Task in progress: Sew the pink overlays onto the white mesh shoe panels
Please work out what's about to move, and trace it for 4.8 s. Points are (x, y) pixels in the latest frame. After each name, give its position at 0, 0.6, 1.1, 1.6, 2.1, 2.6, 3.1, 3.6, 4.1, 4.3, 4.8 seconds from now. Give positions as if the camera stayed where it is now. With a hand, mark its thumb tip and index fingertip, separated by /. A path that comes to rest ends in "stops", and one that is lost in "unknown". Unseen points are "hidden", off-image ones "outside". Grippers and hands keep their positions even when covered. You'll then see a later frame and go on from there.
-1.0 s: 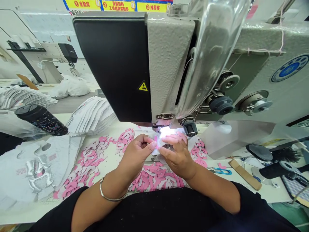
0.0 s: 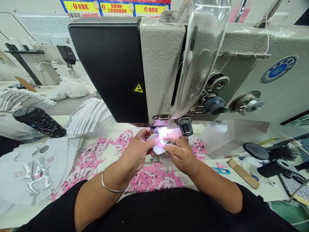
white mesh shoe panel: (162, 140) (162, 140) (161, 140) (162, 141) (162, 143) (164, 143) (174, 148) (168, 149) (166, 151) (165, 149) (173, 140)
pink curved overlay: (159, 141) (161, 138) (161, 139) (161, 138) (161, 138) (160, 134) hidden hidden hidden hidden hidden
left hand: (161, 138)/(156, 134) (162, 135)/(158, 135) (162, 137)/(158, 135) (162, 139)/(157, 135) (161, 139)/(157, 136) (158, 135)/(155, 137) (158, 130)/(154, 130) (155, 128)/(153, 133) (154, 156)/(150, 161) (156, 151)/(152, 155) (158, 135)/(153, 136)
right hand: (168, 147)/(163, 149) (169, 145)/(162, 147) (170, 143)/(162, 146) (169, 142)/(162, 146) (168, 143)/(162, 144) (165, 143)/(160, 139) (164, 147)/(159, 138) (166, 144)/(161, 138) (167, 143)/(164, 139) (173, 149)/(168, 144) (168, 167)/(165, 167)

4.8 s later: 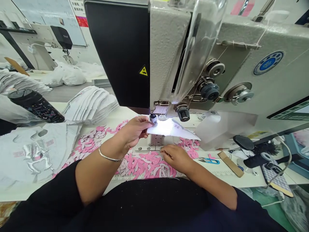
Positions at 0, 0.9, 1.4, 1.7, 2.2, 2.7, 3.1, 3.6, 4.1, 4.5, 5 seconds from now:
white mesh shoe panel: (170, 130) (169, 129) (172, 130) (168, 128) (168, 129) (168, 130) (167, 129) (165, 129) (163, 128) stops
pink curved overlay: hidden hidden (155, 151) (152, 130) (154, 130) (155, 130) (155, 130) (155, 131) (157, 130) stops
left hand: (156, 124)/(151, 125) (148, 128)/(145, 132) (155, 149)/(152, 150) (151, 127)/(148, 129) (154, 127)/(149, 129) (154, 128)/(149, 129) (155, 127)/(150, 129) (153, 129)/(150, 130) (158, 127)/(156, 122) stops
right hand: (163, 155)/(160, 155) (158, 163)/(160, 163) (156, 150)/(158, 152) (168, 138)/(165, 130) (162, 139)/(161, 134) (163, 139)/(160, 133) (165, 139)/(157, 132) (166, 140)/(158, 134) (170, 138)/(161, 133) (170, 137)/(161, 132) (170, 135)/(161, 131)

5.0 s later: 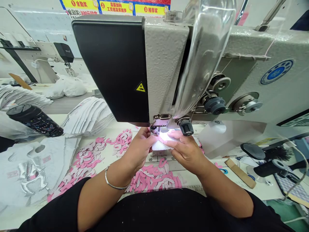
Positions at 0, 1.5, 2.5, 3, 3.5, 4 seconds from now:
white mesh shoe panel: (163, 139) (167, 138) (166, 134) (164, 134) (163, 147) (170, 151)
pink curved overlay: hidden hidden hidden hidden (149, 154) (156, 168)
left hand: (159, 136)/(155, 132) (155, 143)/(160, 138) (153, 136)/(154, 134) (159, 127)/(157, 126) (142, 142)/(148, 138) (140, 122)/(145, 126)
right hand: (173, 146)/(164, 142) (173, 149)/(160, 139) (169, 145)/(161, 137) (174, 143)/(164, 132) (182, 143)/(168, 135) (182, 151)/(169, 148)

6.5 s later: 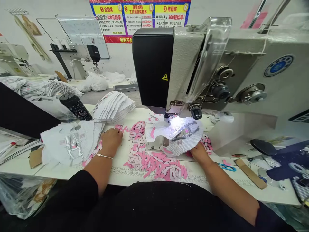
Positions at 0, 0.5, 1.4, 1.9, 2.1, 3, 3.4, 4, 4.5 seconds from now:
pink curved overlay: (167, 151) (167, 151) (167, 145) (166, 146) (165, 146) (163, 145) (163, 146) (165, 149) (169, 148)
pink curved overlay: hidden (143, 127) (166, 130) (166, 131) (166, 131) (166, 131) (167, 131) stops
left hand: (121, 132)/(120, 135) (144, 128)/(140, 129) (165, 128)/(163, 132) (164, 130)/(162, 132) (163, 129)/(162, 129) (164, 128)/(161, 129) (164, 129)/(161, 129) (168, 129)/(166, 127) (170, 126)/(169, 127)
right hand: (185, 143)/(183, 141) (208, 138)/(205, 133) (176, 139)/(171, 133) (174, 136)/(168, 134) (174, 136)/(168, 134) (176, 136)/(172, 132) (176, 137)/(168, 133) (177, 136)/(170, 134) (178, 134)/(172, 132)

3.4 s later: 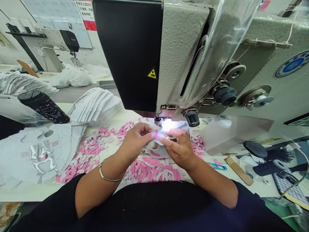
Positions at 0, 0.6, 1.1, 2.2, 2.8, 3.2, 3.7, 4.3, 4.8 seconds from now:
white mesh shoe panel: (165, 135) (162, 136) (161, 138) (164, 135) (165, 135) (164, 135) (164, 133) (164, 138) (163, 143)
pink curved overlay: (154, 154) (156, 158) (160, 156) (167, 155) (170, 155) (170, 155) (166, 154) (154, 148) (144, 146)
pink curved overlay: hidden (143, 144) (146, 143) (151, 140) (152, 139) (152, 138) (150, 132) (151, 122) (150, 121)
pink curved overlay: (158, 136) (158, 136) (160, 135) (164, 130) (164, 129) (164, 128) (165, 126) hidden hidden
left hand: (154, 134)/(151, 134) (160, 134)/(158, 131) (162, 131)/(160, 131) (164, 129)/(162, 128) (163, 129)/(163, 126) (162, 128)/(161, 126) (152, 132)/(150, 138) (152, 123)/(149, 126) (157, 125)/(153, 130)
right hand: (168, 143)/(159, 139) (169, 141)/(162, 140) (171, 139)/(164, 138) (173, 134)/(167, 133) (173, 134)/(168, 132) (173, 133)/(168, 131) (173, 133)/(167, 131) (170, 137)/(164, 131) (167, 139)/(161, 130)

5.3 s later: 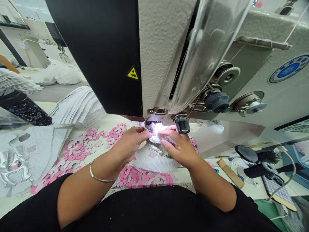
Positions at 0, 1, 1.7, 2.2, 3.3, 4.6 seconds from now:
white mesh shoe panel: (155, 151) (155, 152) (154, 150) (152, 146) (152, 137) (152, 136)
left hand: (155, 133)/(156, 133) (155, 133)/(155, 135) (155, 133)/(155, 132) (152, 128)/(150, 130) (151, 130)/(146, 133) (112, 141)/(111, 146)

